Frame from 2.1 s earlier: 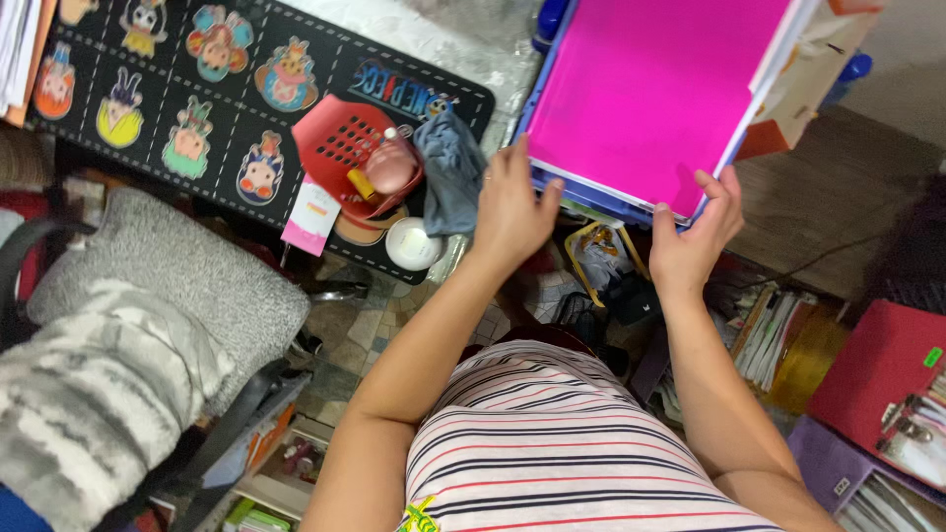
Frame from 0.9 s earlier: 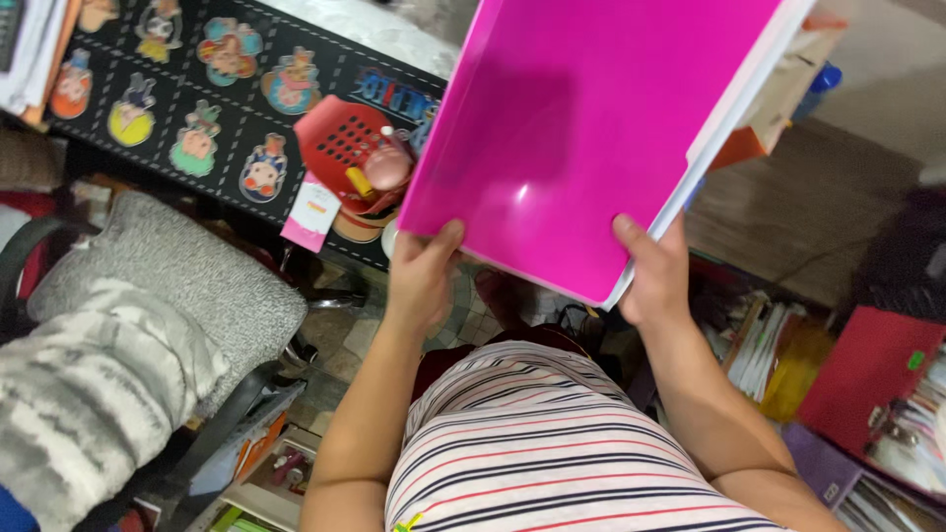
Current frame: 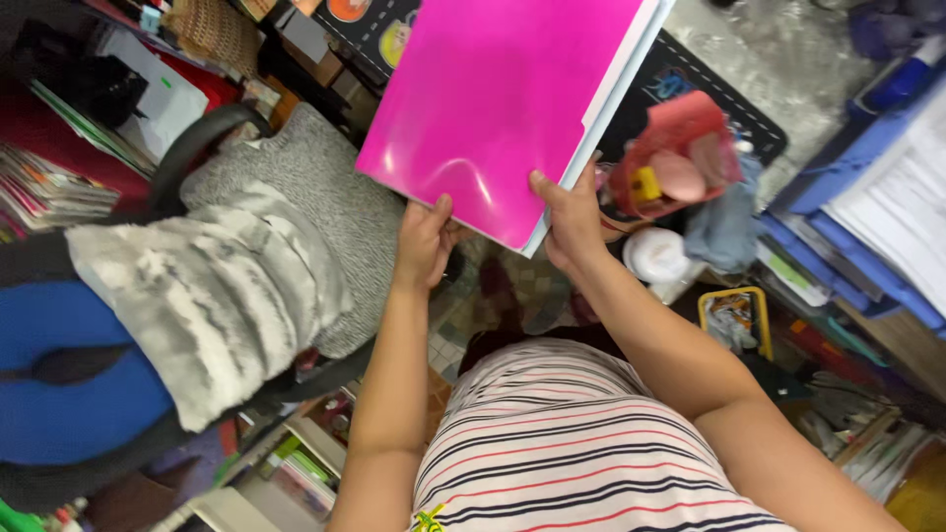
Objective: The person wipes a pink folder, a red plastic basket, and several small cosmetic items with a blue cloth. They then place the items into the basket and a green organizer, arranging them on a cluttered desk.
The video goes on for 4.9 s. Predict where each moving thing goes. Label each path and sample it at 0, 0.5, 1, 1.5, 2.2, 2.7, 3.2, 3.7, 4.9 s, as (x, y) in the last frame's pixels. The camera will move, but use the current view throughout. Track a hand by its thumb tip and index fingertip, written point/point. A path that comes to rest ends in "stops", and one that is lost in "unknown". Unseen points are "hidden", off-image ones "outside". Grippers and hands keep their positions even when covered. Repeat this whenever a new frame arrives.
pink folder: (503, 96) (509, 68) (495, 54) (486, 59) stops
blue cloth: (727, 219) (727, 219) (727, 219) (727, 219) (727, 219) (727, 219) (727, 219) (727, 219) (724, 242)
pink oval case: (677, 176) (677, 176) (677, 176) (677, 176) (677, 176) (677, 176) (677, 176) (677, 176) (658, 191)
left hand: (446, 194)/(454, 178) (440, 129)/(446, 115) (442, 124)/(399, 107) (757, 277)/(778, 255) (868, 238)/(849, 223) (939, 243)/(928, 247) (869, 286)/(859, 264) (653, 290)/(644, 262) (651, 201)/(674, 184)
right hand: (533, 177)/(560, 139) (516, 123)/(538, 105) (551, 191)/(563, 160) (917, 306)/outside outside outside outside/(933, 310) (698, 246)/(758, 185) (720, 254)/(773, 215)

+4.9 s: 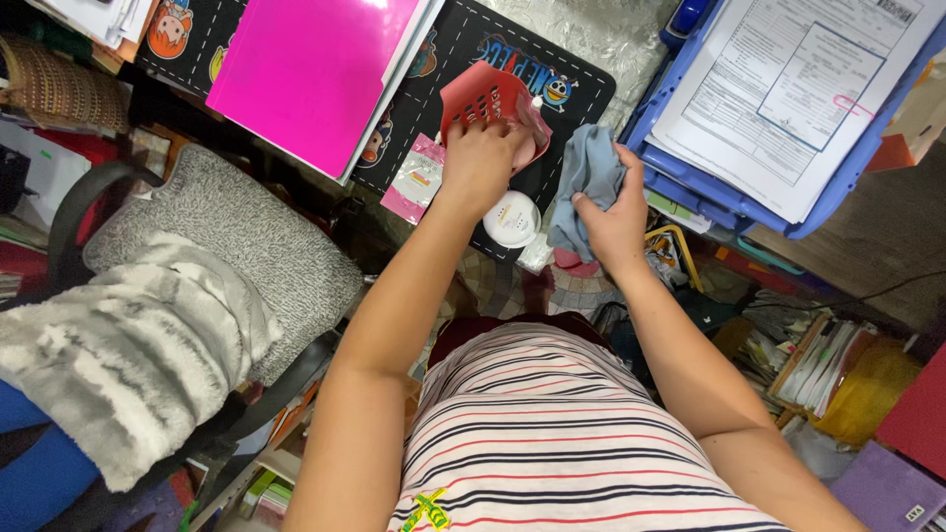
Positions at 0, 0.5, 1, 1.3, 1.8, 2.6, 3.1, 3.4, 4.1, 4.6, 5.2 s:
blue cloth: (585, 185) (597, 171) (475, 285) (491, 272) (380, 387) (286, 520) (365, 441) (366, 395) (418, 331) (493, 299) (598, 212)
pink oval case: (520, 148) (507, 150) (479, 251) (461, 317) hidden hidden (316, 449) (320, 444) (391, 396) (437, 340) (464, 208)
left hand: (505, 158)/(522, 137) (497, 167)/(491, 138) (472, 290)/(479, 268) (469, 345)/(463, 310) (363, 433)/(369, 370) (271, 521)/(301, 454) (290, 504)/(310, 432) (319, 492)/(324, 439) (386, 433)/(373, 382) (426, 362)/(434, 317) (443, 206)/(439, 191)
right hand: (576, 197)/(613, 148) (582, 195)/(633, 147) (490, 319)/(487, 284) (482, 277)/(494, 227) (389, 424)/(379, 378) outside (360, 490)/(348, 421) (357, 415)/(351, 376) (404, 354)/(416, 311) (481, 319)/(504, 288) (586, 216)/(615, 176)

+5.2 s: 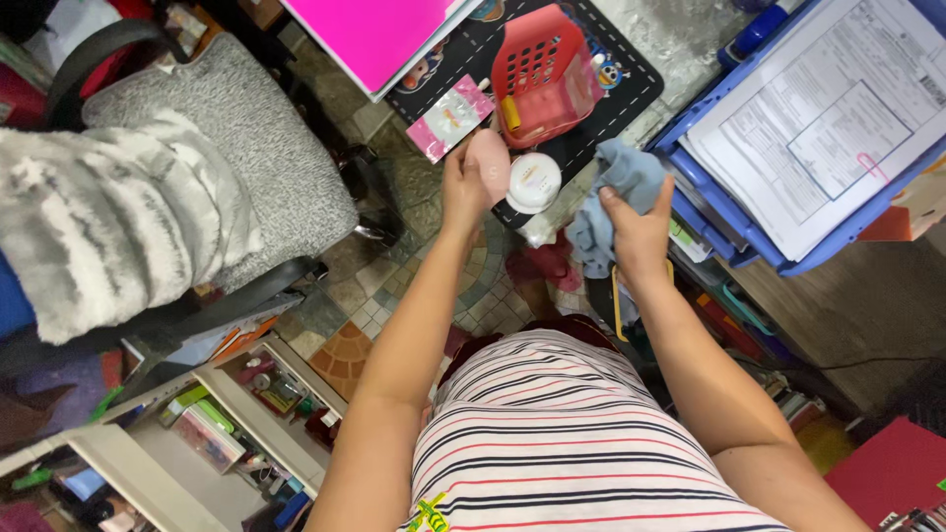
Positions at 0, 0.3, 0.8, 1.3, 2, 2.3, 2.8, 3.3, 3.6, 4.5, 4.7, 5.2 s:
blue cloth: (615, 195) (616, 183) (624, 174) (634, 181) (450, 233) (326, 308) (278, 361) (343, 365) (416, 303) (398, 332) (459, 279) (583, 187)
pink and white spouted sachet: (576, 86) (576, 86) (576, 86) (569, 88) (394, 242) (335, 283) (234, 352) (294, 318) (354, 296) (344, 245) (376, 222) (434, 141)
left hand: (471, 156)/(470, 143) (483, 164)/(470, 141) (537, 141)/(525, 113) (585, 93)/(571, 85) (337, 260)/(361, 213) (333, 329)/(343, 282) (219, 432)/(269, 324) (266, 415)/(313, 318) (339, 323)/(339, 311) (314, 292)/(338, 257) (360, 241)/(368, 232) (422, 150)/(421, 141)
right hand: (605, 191)/(641, 163) (603, 181)/(632, 155) (612, 173)/(645, 154) (622, 178)/(661, 156) (451, 258)/(454, 225) (345, 335)/(337, 315) (302, 391)/(286, 372) (354, 392)/(347, 366) (418, 305)/(416, 275) (412, 347)/(400, 316) (461, 283)/(466, 257) (590, 180)/(602, 162)

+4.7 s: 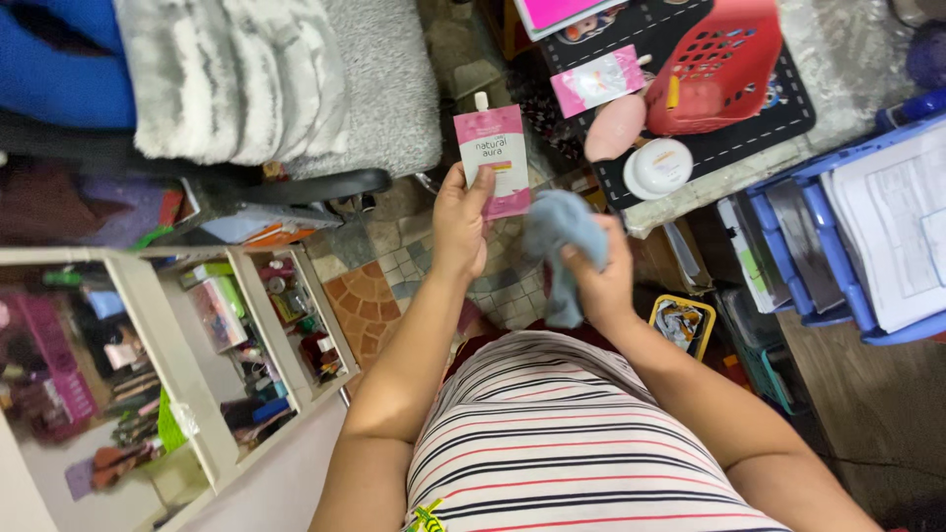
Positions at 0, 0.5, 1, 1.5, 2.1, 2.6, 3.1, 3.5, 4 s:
blue cloth: (562, 244) (727, 198) (772, 183) (773, 181) (774, 188) (658, 213) (533, 247) (479, 243) (415, 239)
pink and white spouted sachet: (492, 160) (564, 99) (599, 84) (573, 106) stops
small yellow box: (673, 92) (673, 92) (673, 92) (685, 104) (703, 120) (625, 182) (495, 232) (433, 251) hidden
left hand: (483, 171)/(490, 165) (552, 105)/(553, 97) (588, 93)/(583, 56) (656, 128)/(671, 105) (675, 142)/(723, 71) (605, 221)/(601, 161) (465, 251)/(457, 220) (421, 256)/(416, 223) (407, 256)/(414, 229)
right hand: (563, 248)/(576, 225) (740, 193)/(756, 180) (790, 178)/(803, 165) (791, 177)/(803, 165) (788, 183)/(802, 168) (666, 187)/(657, 153) (523, 228)/(529, 191) (460, 251)/(479, 207) (432, 266)/(412, 243)

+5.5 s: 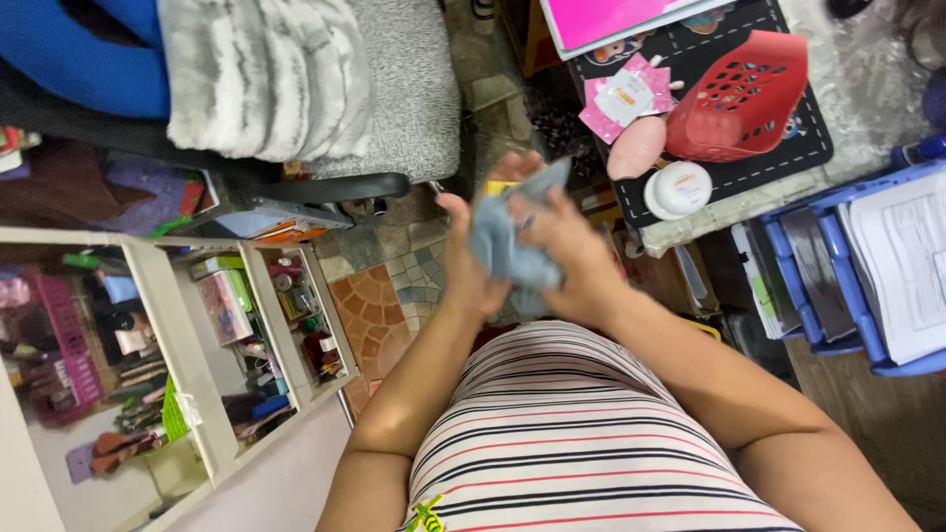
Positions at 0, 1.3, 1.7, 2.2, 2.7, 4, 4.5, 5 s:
blue cloth: (514, 239) (843, 223) (829, 221) (818, 225) (792, 182) (751, 209) (754, 188) (763, 223)
red plastic basket: (736, 100) (736, 100) (736, 100) (736, 100) (736, 100) (736, 100) (753, 89) (745, 113)
small yellow box: (500, 188) hidden (773, 170) stops
small clear plastic packet: hidden hidden hidden hidden hidden (626, 76) (682, 84) (682, 84)
left hand: (433, 192)/(516, 159) (756, 186)/(787, 162) (748, 167)/(760, 119) (745, 147)/(748, 136) (747, 154)/(766, 139) (627, 77)/(615, 73) (701, 100)/(700, 80) (716, 175)/(742, 145)
right hand: (525, 268)/(513, 231) (858, 221)/(890, 211) (840, 216)/(866, 209) (826, 223)/(854, 213) (772, 205)/(825, 182) (727, 213)/(772, 121) (731, 181)/(742, 139) (736, 219)/(750, 167)

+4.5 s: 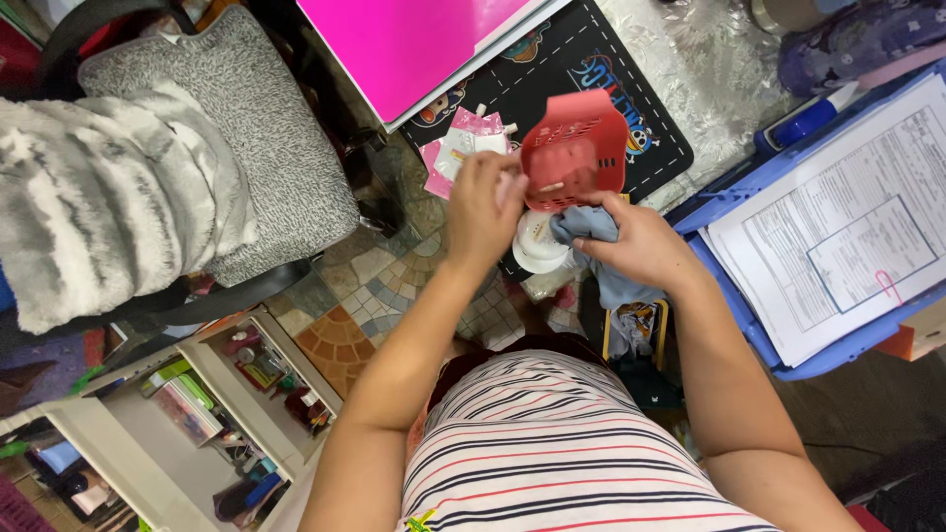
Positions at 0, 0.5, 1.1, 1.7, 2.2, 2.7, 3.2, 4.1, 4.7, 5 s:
blue cloth: (603, 248) (605, 300) (529, 402) (542, 402) (612, 369) (616, 380) (509, 432) (457, 468) (469, 443) (492, 406)
red plastic basket: (573, 151) (559, 202) (458, 332) (485, 326) (611, 272) (601, 282) (428, 344) (400, 445) (381, 442) (403, 448)
left hand: (522, 181)/(515, 163) (559, 250)/(576, 214) (483, 327)/(486, 305) (464, 375)/(462, 361) (539, 215)/(536, 190) (531, 221)/(557, 202) (366, 354)/(426, 302) (346, 448)/(343, 389) (330, 450)/(370, 416) (337, 446)/(371, 414)
right hand: (578, 248)/(581, 198) (579, 302)/(581, 244) (506, 412)/(500, 358) (517, 405)/(518, 348) (594, 363)/(613, 315) (598, 382)/(601, 324) (501, 435)/(475, 379) (416, 431)/(405, 413) (445, 422)/(428, 415) (438, 447)/(419, 437)

